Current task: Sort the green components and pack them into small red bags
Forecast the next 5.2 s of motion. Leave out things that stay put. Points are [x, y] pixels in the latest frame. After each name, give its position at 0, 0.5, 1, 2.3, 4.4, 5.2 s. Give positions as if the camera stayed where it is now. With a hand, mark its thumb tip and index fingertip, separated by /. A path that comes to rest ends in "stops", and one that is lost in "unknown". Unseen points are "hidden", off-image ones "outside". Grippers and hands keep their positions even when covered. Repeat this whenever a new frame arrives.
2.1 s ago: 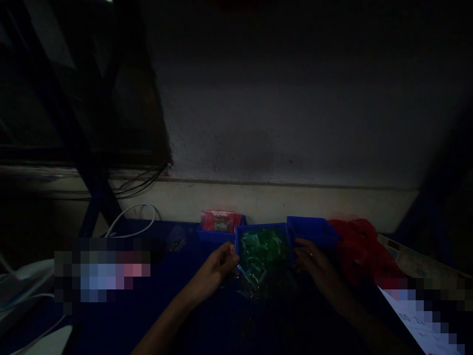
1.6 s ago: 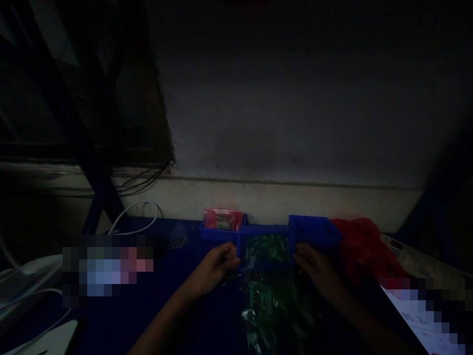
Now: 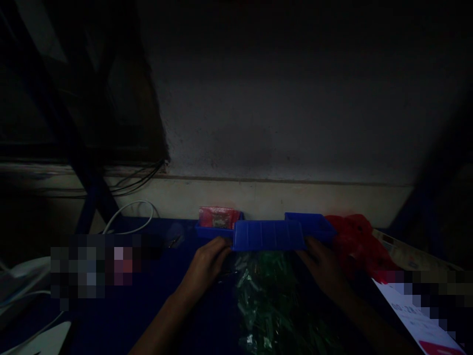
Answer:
blue plastic bin: [268, 236] [282, 215] [272, 221] [265, 225] stops
pile of green component packets: [272, 303] [272, 303] [272, 303] [265, 297] [261, 267] [261, 262]
left hand: [230, 247]/[235, 252] [234, 247]/[239, 234] [230, 249]/[238, 246] unknown
right hand: [296, 247]/[292, 244] [307, 228]/[312, 231] [285, 212]/[284, 214] outside/[277, 303] [273, 343]/[267, 334] [294, 340]/[266, 332]

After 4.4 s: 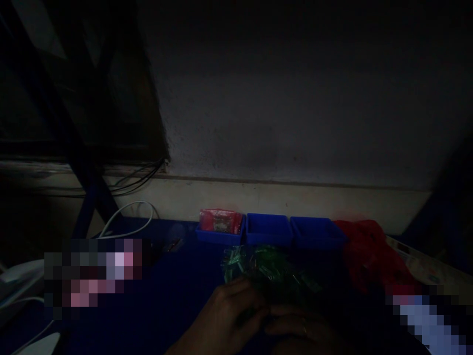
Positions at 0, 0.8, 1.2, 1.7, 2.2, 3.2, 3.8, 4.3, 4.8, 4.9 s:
blue plastic bin: [220, 235] [220, 235] [220, 235] [220, 235] [220, 235] hidden [217, 242] [222, 246] [236, 250] [238, 251]
pile of green component packets: [266, 279] [266, 276] [265, 276] [265, 277] [265, 300] stops
stack of small red bags: [221, 222] [221, 222] [221, 222] [221, 222] [221, 222] hidden [221, 233] [243, 249] [253, 267] [256, 269]
left hand: [262, 309]/[266, 317] [256, 318]/[269, 327] [260, 319]/[270, 330] [262, 327]/[273, 341] [226, 258]/[233, 260] unknown
right hand: outside outside outside/[274, 347] outside outside/[270, 349] [285, 322]/[272, 321] [285, 320]/[273, 319] [290, 307]/[278, 306] [292, 299]/[282, 299] [292, 298]/[282, 298]

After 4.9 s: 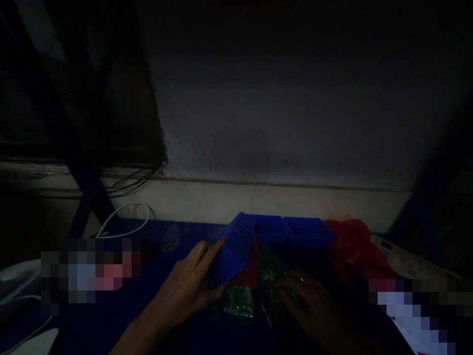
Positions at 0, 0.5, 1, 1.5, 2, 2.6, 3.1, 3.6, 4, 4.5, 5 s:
blue plastic bin: [232, 248] [235, 251] [233, 245] [228, 241] [234, 239] [223, 232] [203, 220] [211, 230] [215, 230] stops
stack of small red bags: [248, 265] [249, 275] [248, 271] [245, 266] [245, 272] [245, 272] [241, 264] [246, 261] [243, 261] [248, 261] [248, 260]
left hand: [220, 277]/[228, 239] [216, 281]/[229, 242] [214, 276]/[223, 238] [216, 271]/[216, 231] [213, 270]/[219, 234] [221, 260]/[209, 231] [198, 232]/[194, 225] [195, 236]/[190, 237] [201, 237]/[192, 232] [237, 273]/[246, 255] [235, 271]/[243, 255]
right hand: [282, 291]/[272, 291] [280, 290]/[271, 285] [279, 294]/[269, 292] [278, 296]/[268, 293] [279, 296]/[269, 297] [278, 297]/[265, 289] [246, 307]/[239, 276] [276, 291]/[267, 277] [260, 306]/[248, 271] [271, 299]/[264, 277] [271, 298]/[261, 272]

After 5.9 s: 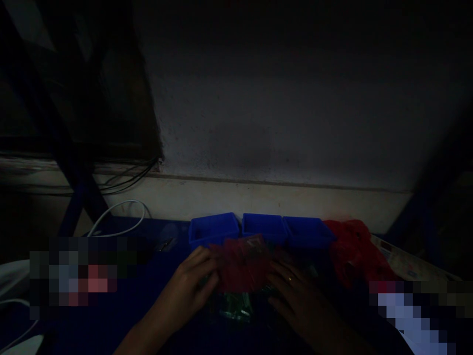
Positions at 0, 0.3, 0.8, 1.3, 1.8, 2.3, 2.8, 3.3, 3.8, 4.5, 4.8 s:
stack of small red bags: [245, 263] [244, 267] [248, 265] [251, 268] [248, 271] [247, 272] stops
left hand: [219, 270]/[231, 271] [221, 279]/[229, 286] [237, 287]/[248, 287] [236, 283]/[246, 280] [235, 280]/[244, 276] [232, 281]/[243, 264] [231, 280]/[242, 259] [231, 280]/[241, 272] [231, 281]/[243, 276] [234, 284]/[245, 260] [235, 286]/[245, 265]
right hand: [272, 296]/[264, 276] [272, 293]/[266, 275] [269, 302]/[261, 277] [272, 296]/[264, 280] [271, 298]/[265, 287] [271, 299]/[263, 276] [272, 299]/[263, 278] [271, 294]/[265, 278] [272, 294]/[265, 276] [262, 344]/[257, 346] [264, 340]/[259, 340]

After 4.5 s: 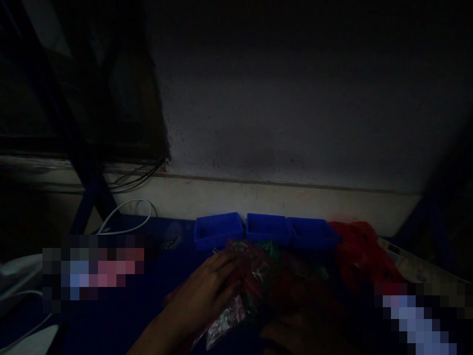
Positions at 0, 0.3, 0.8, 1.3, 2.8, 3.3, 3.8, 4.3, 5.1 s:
left hand: [238, 283]/[250, 260] [240, 285]/[249, 265] [236, 280]/[242, 282] [239, 282]/[244, 271] [233, 272]/[237, 267] [235, 274]/[241, 272] [272, 353]/[267, 348] [271, 345]/[264, 344] [272, 344]/[268, 344]
right hand: [266, 344]/[262, 345] [268, 340]/[263, 339] [271, 339]/[265, 336] [273, 337]/[266, 334] [272, 335]/[265, 334] [273, 334]/[265, 332] [272, 328]/[270, 332] [276, 324]/[270, 330] [279, 312]/[275, 320]

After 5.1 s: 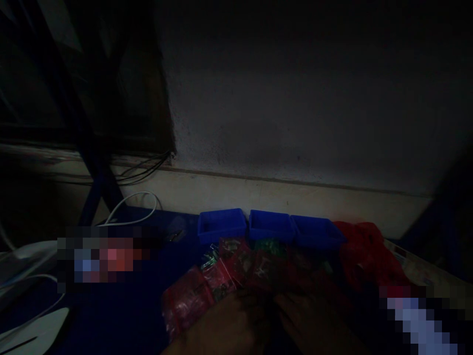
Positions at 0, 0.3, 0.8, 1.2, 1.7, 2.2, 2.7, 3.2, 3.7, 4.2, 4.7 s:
left hand: [274, 338]/[269, 338] [267, 328]/[263, 327] [262, 320]/[263, 316] [259, 302]/[263, 297] [260, 300]/[260, 281] [262, 300]/[269, 305] [262, 296]/[267, 300] [260, 295]/[261, 299] [260, 290]/[264, 281] [261, 289]/[252, 306] [263, 297]/[262, 313]
right hand: [281, 308]/[276, 316] [274, 305]/[274, 300] [273, 295]/[273, 291] [294, 279]/[287, 287] [296, 285]/[291, 289] [280, 296]/[276, 289] [279, 296]/[278, 288] [285, 289]/[284, 287] [290, 294]/[287, 281] [292, 297]/[288, 279] [285, 297]/[285, 287]

